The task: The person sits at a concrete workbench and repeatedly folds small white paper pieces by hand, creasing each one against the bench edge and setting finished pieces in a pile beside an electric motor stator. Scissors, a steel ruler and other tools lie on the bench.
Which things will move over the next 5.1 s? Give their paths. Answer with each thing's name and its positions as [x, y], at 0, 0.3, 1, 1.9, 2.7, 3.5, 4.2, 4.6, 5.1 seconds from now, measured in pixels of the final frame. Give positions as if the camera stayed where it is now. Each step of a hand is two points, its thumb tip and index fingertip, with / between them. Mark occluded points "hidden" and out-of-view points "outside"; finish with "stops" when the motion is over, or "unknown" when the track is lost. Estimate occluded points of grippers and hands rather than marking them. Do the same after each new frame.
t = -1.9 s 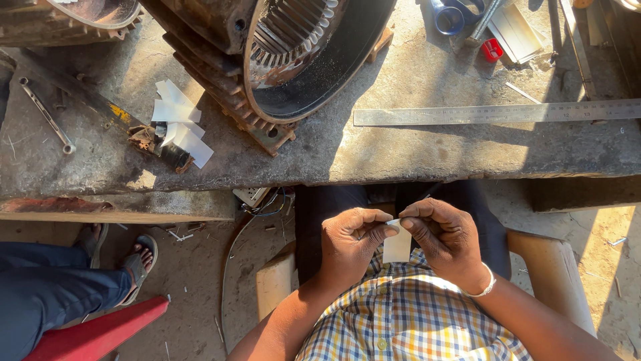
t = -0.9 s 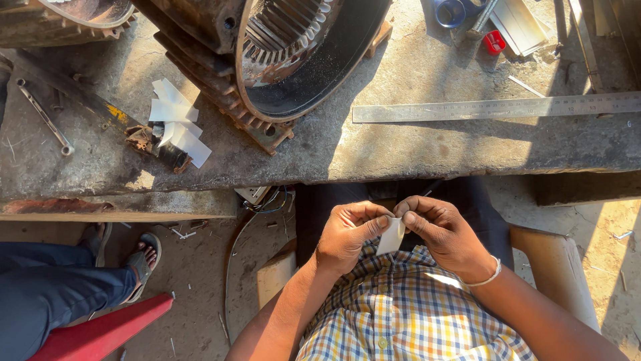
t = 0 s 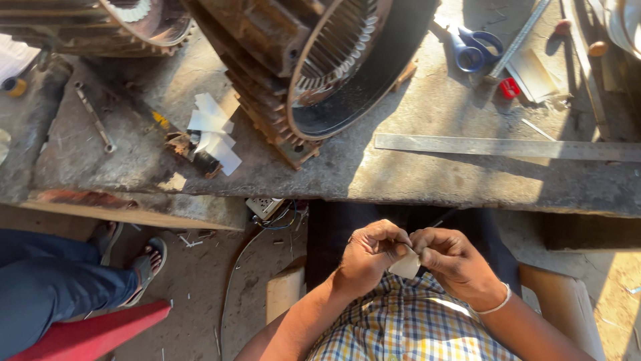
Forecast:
white paper piece: [405, 264] [412, 258] [429, 252] [411, 268] [411, 261] [407, 257] [412, 255] [401, 255] [367, 169]
steel ruler: [511, 147] [511, 147] [511, 147] [511, 147] [511, 147] [511, 147] [511, 147] [511, 147] [528, 147]
left hand: [407, 255]/[408, 249] [413, 253]/[413, 249] [408, 237]/[413, 217] [410, 252]/[408, 241] [407, 250]/[403, 241] [407, 254]/[406, 250] [407, 259]/[407, 256] [397, 246]/[397, 242] [390, 202]/[386, 188]
right hand: [426, 251]/[420, 253] [430, 252]/[429, 253] [441, 231]/[438, 220] [423, 251]/[417, 242] [420, 248]/[418, 242] [418, 246]/[418, 249] [420, 252]/[419, 251] [414, 271]/[416, 258] [402, 142]/[404, 110]

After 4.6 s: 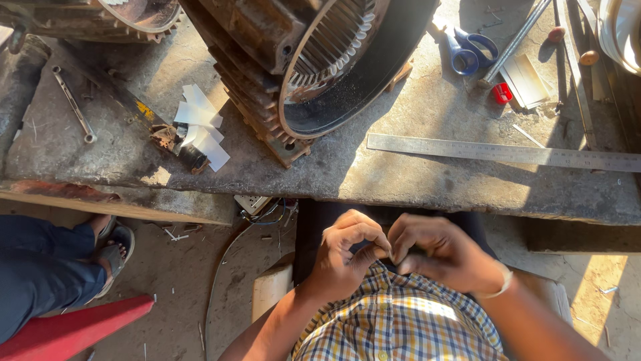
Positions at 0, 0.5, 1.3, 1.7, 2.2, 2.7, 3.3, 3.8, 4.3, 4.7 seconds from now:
white paper piece: [390, 258] [359, 170] [367, 168] [366, 168] [367, 172] [368, 167] [376, 173] [371, 173] stops
steel ruler: [506, 153] [516, 153] [522, 156] [518, 161] [507, 149] [518, 151] [528, 161] [520, 161] [511, 163] [516, 154]
left hand: [386, 248]/[386, 244] [380, 204]/[376, 190] [393, 213]/[390, 178] [380, 202]/[388, 179] [380, 204]/[389, 184] [375, 198]/[377, 175] [378, 206]/[390, 192] [384, 217]/[384, 180] [370, 209]/[390, 178] [368, 207]/[389, 178]
right hand: [403, 274]/[404, 261] [394, 143]/[397, 110] [416, 153]/[406, 139] [403, 176]/[391, 158] [402, 163]/[389, 149] [399, 160]/[387, 147] [415, 160]/[409, 150] [409, 167]/[401, 153] [400, 176]/[390, 163] [395, 158]/[385, 146]

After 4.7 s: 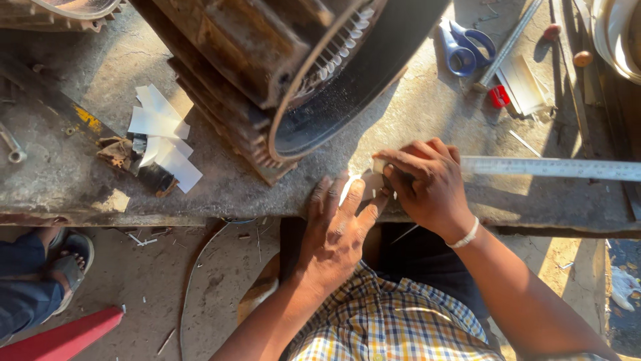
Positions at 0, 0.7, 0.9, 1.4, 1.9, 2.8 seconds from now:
white paper piece: [361, 188] [360, 182] [351, 193] [348, 191] [390, 236] [389, 223]
steel ruler: [515, 166] [514, 170] [510, 166] [491, 159] [473, 159] [473, 159]
left hand: [361, 222]/[383, 191] [368, 219]/[363, 183] [365, 224]/[362, 206] [346, 219]/[355, 202] [367, 238]/[365, 226] [364, 235]/[364, 199]
right hand: [388, 168]/[377, 155] [392, 197]/[382, 184] [390, 191]/[378, 176] [374, 174]/[366, 151] [391, 238]/[389, 227] [373, 241]/[380, 210]

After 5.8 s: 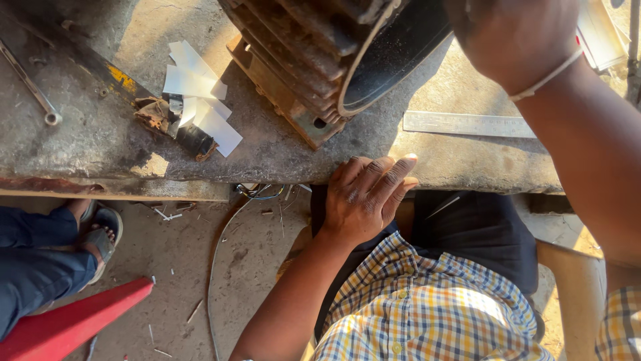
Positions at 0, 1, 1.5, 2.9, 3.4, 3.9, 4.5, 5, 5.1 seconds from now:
white paper piece: hidden hidden hidden [436, 249] [434, 242] [438, 249] [432, 232] [429, 240] [424, 240]
left hand: [414, 182]/[413, 158] [409, 180]/[410, 163] [403, 180]/[408, 165] [427, 227]/[424, 212] [428, 226]/[427, 213] [436, 228]/[435, 219] [433, 229]/[429, 220] [417, 237]/[422, 231] [410, 237]/[416, 232]

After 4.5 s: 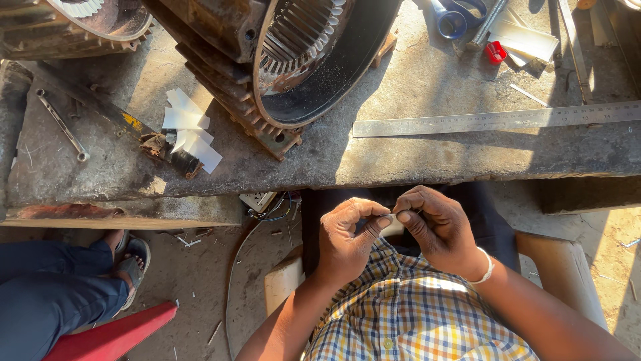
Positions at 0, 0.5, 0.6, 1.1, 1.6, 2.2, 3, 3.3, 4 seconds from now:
white paper piece: [392, 225] [392, 233] [388, 233] [390, 241] [401, 228] [376, 214] [404, 225] [411, 215] [398, 235]
left hand: [390, 221]/[388, 214] [382, 232]/[385, 225] [377, 232]/[381, 227] [379, 238]/[381, 232] [393, 232]/[391, 227] [365, 212]/[358, 210] [394, 208]/[395, 200] [396, 202]/[395, 195] [395, 217]/[391, 209]
right hand: [402, 217]/[397, 213] [402, 223]/[397, 224] [400, 224]/[395, 224] [402, 235]/[398, 232] [411, 226]/[409, 223] [407, 235]/[392, 214] [421, 203]/[417, 196] [423, 191]/[422, 185] [407, 213]/[405, 209]

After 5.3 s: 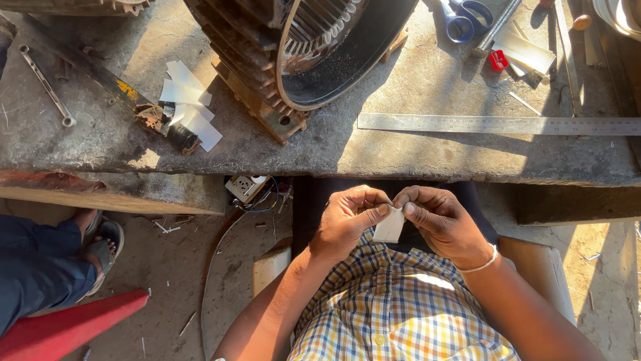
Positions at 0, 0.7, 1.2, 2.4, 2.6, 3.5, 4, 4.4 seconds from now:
steel ruler: [502, 124] [502, 124] [502, 124] [488, 125] [481, 122] [472, 113] [492, 129] [495, 119]
white paper piece: [389, 224] [398, 225] [380, 213] [345, 146] stops
left hand: [389, 211]/[393, 207] [396, 229]/[394, 225] [373, 211]/[370, 207] [361, 173]/[367, 157] [362, 174]/[366, 161] [357, 170]/[364, 153] [353, 171]/[353, 149] [354, 171]/[355, 150]
right hand: [409, 207]/[400, 207] [410, 214]/[403, 211] [391, 221]/[394, 215] [382, 148]/[373, 134] [380, 144]/[372, 133] [375, 130]/[363, 116] [382, 159]/[373, 148] [378, 135]/[368, 121]

